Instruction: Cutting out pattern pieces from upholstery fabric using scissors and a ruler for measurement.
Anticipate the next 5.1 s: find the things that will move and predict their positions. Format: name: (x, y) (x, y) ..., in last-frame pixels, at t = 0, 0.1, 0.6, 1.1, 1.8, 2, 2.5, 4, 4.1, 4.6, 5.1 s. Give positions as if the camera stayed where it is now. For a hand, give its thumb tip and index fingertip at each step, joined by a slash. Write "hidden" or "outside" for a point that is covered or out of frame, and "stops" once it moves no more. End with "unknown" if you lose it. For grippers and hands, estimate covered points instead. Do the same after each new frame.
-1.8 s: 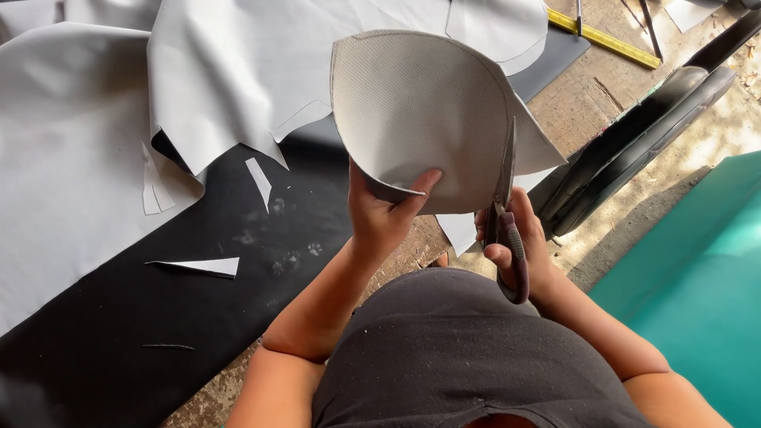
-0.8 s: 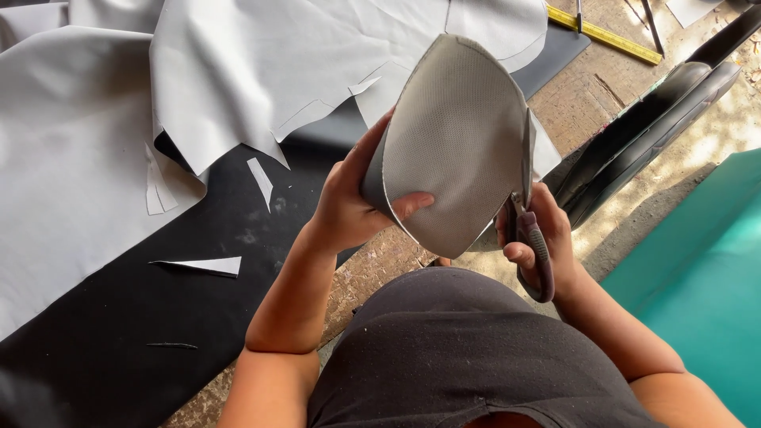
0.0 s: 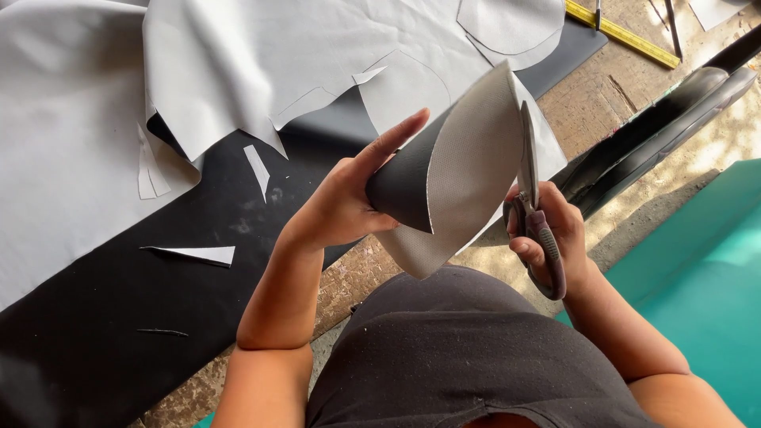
scissors with dark purple handles: (533, 208) (536, 197) (621, 25) (515, 150) (440, 217) (425, 208) (413, 196) (363, 103) (359, 100) (378, 133) (373, 126)
rounded grey fabric pattern piece: (458, 172) (459, 173) (536, 16) outside stops
large grey upholstery fabric sheet: (309, 48) (309, 48) (309, 48) (311, 42) (311, 69) (312, 65) (309, 61) (292, 39) (293, 41) (296, 45) (301, 48)
left hand: (407, 217)/(417, 112) (417, 218)/(421, 108) (350, 116)/(333, 73) (361, 117)/(335, 88) (385, 189)/(384, 175) (388, 188)/(383, 169) (387, 170)/(383, 179) (377, 170)/(377, 174) stops
right hand: (510, 247)/(508, 197) (521, 238)/(513, 183) (599, 21)/(608, 16) (502, 152)/(502, 156) (433, 211)/(440, 242) (418, 203)/(423, 229) (399, 192)/(406, 212) (339, 93)/(366, 115) (340, 93)/(361, 116) (361, 133)/(383, 145) (357, 131)/(377, 138)

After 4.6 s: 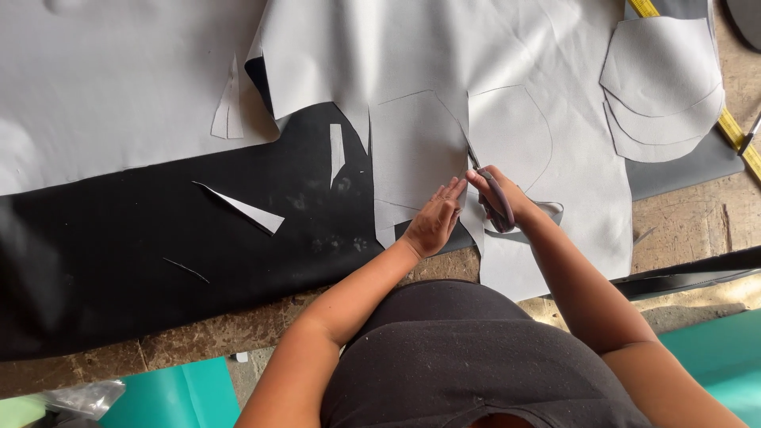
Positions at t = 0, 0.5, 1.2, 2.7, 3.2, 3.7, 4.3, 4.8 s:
scissors with dark purple handles: (479, 174) (477, 164) (466, 128) (442, 93) (420, 109) (435, 132) (645, 309) (559, 291)
rounded grey fabric pattern piece: (419, 149) (417, 151) (416, 152) (420, 161) (421, 172) (459, 193) (471, 202) (455, 170)
left hand: (463, 211)/(459, 209) (458, 213)/(454, 212) (458, 215)/(455, 212) (460, 226)/(459, 222) (465, 229)/(463, 225) (489, 244)/(481, 230) (498, 162)/(493, 145) (424, 200)/(415, 187)
right hand: (465, 170)/(475, 184) (460, 165)/(473, 175) (452, 138)/(465, 140) (454, 109)/(443, 100) (425, 132)/(420, 116) (425, 173)/(442, 133) (613, 322)/(644, 304) (531, 316)/(558, 283)

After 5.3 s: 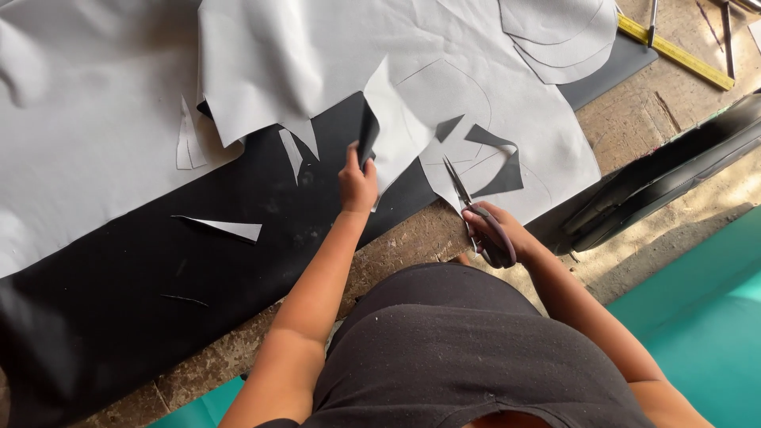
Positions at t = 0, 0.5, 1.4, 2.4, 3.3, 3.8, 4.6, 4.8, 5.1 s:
scissors with dark purple handles: (470, 208) (472, 200) (495, 202) (513, 205) (484, 212) (521, 213) (540, 214) (546, 216) (555, 220)
rounded grey fabric pattern piece: (392, 128) (400, 106) (433, 138) (410, 162) (395, 107) (443, 110) (489, 130) (488, 128) (497, 144)
left hand: (369, 159)/(359, 141) (355, 147)/(338, 125) (383, 175)/(364, 138) (355, 190)/(351, 147) (387, 143)/(395, 114) (442, 183)/(424, 144) (431, 202)/(433, 168) (429, 195)/(411, 138) (421, 197)/(412, 129)
right hand: (461, 213)/(460, 216) (460, 229)/(456, 192) (474, 225)/(473, 195) (503, 255)/(494, 195) (466, 250)/(471, 206) (503, 255)/(501, 193) (518, 255)/(521, 198) (525, 255)/(522, 210) (535, 252)/(528, 204)

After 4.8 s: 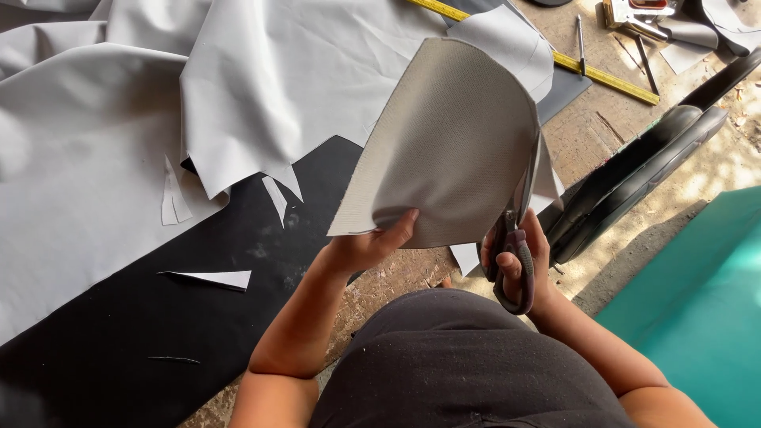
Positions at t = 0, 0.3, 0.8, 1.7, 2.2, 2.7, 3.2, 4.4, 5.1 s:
scissors with dark purple handles: (516, 221) (524, 223) (529, 223) (576, 67) (544, 234) (533, 271) (537, 295) (542, 263) (541, 240)
rounded grey fabric pattern piece: (449, 145) (459, 157) (457, 171) (498, 43) (514, 43) (514, 43) (514, 43) hidden hidden
rounded grey fabric pattern piece: hidden hidden hidden hidden hidden hidden (495, 218) (494, 231) (485, 234)
large grey upholstery fabric sheet: (323, 69) (323, 69) (323, 69) (323, 69) (323, 69) (323, 69) (340, 81) (345, 81) (335, 84)
curved dark fabric offcut: (483, 187) (483, 187) (483, 187) (483, 187) (483, 187) (483, 187) (483, 187) (483, 187) (468, 203)
left hand: (409, 214)/(385, 163) (401, 215)/(385, 154) (391, 222)/(389, 152) (482, 166)/(471, 109) (497, 148)/(505, 108) (474, 255)/(483, 257) (489, 245)/(509, 228) (493, 274)/(510, 267) (468, 198)/(447, 199)
right hand: (503, 258)/(495, 219) (511, 254)/(499, 212) (515, 259)/(506, 213) (554, 51)/(566, 52) (524, 232)/(532, 228) (527, 263)/(520, 275) (538, 293)/(520, 303) (536, 263)/(532, 275) (537, 245)/(536, 258)

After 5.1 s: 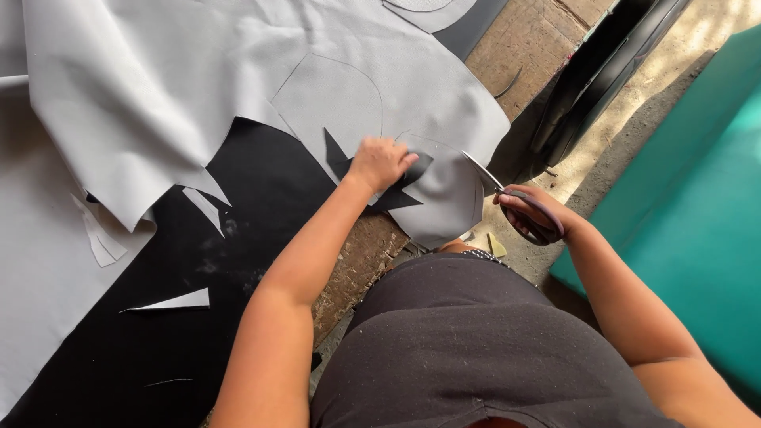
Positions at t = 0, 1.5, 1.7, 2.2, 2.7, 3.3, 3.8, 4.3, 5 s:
scissors with dark purple handles: (502, 190) (489, 184) (483, 176) (474, 164) (459, 151) (442, 120) (418, 118) (406, 131) (384, 157)
rounded grey fabric pattern piece: (440, 196) (417, 184) (416, 185) (416, 187) (417, 186) (416, 185) (416, 187) (418, 192) (421, 185)
large grey upholstery fabric sheet: (220, 62) (225, 78) (224, 83) (219, 90) (211, 85) (213, 90) (207, 102) (199, 113) (170, 79)
pointed fabric offcut with thin tail: (392, 199) (384, 248) stops
left hand: (417, 156)/(398, 158) (467, 193)/(464, 196) (472, 192)/(467, 195) (469, 193)/(467, 195) (470, 195)/(468, 198) (476, 200)/(468, 203) (464, 208)/(472, 210) (466, 209)/(473, 214) (472, 185)/(461, 191)
right hand: (497, 197)/(500, 210) (486, 199)/(488, 198) (481, 192)/(484, 187) (470, 183)/(474, 175) (457, 170)/(462, 164) (445, 142)/(443, 131) (436, 128)/(426, 124) (425, 140)/(416, 137) (400, 180)/(392, 160)

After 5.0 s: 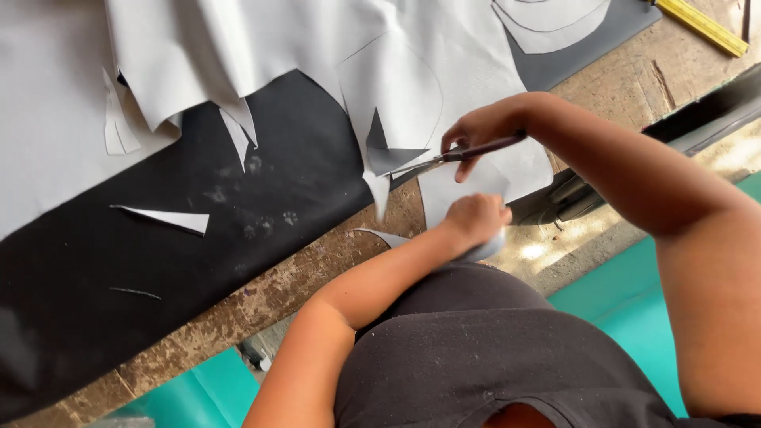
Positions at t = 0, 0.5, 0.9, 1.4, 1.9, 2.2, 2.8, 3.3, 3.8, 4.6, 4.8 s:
scissors with dark purple handles: (445, 157) (606, 191) (561, 214) (479, 210) (484, 212) (494, 210) (500, 214) (503, 217) (506, 223) (487, 229) (477, 230)
rounded grey fabric pattern piece: (461, 196) (477, 188) (434, 130) (421, 120) (419, 96) (425, 110) (428, 131) (409, 149) (399, 178) (348, 131) (375, 87)
left hand: (509, 214)/(494, 216) (464, 165)/(455, 144) (409, 155)/(406, 147) (391, 134)/(392, 119) (357, 124)/(334, 95) (360, 133)/(338, 103) (359, 149)/(339, 115) (338, 144)/(325, 106) (339, 157)/(341, 118) (346, 192)/(381, 136) (413, 166)/(404, 122)
right hand: (455, 185)/(448, 161) (570, 208)/(598, 183) (530, 231)/(559, 206) (463, 220)/(468, 214) (468, 230)/(467, 201) (468, 234)/(481, 201) (474, 241)/(478, 210) (475, 251)/(484, 198) (477, 264)/(490, 207) (457, 265)/(471, 222) (446, 258)/(464, 221)

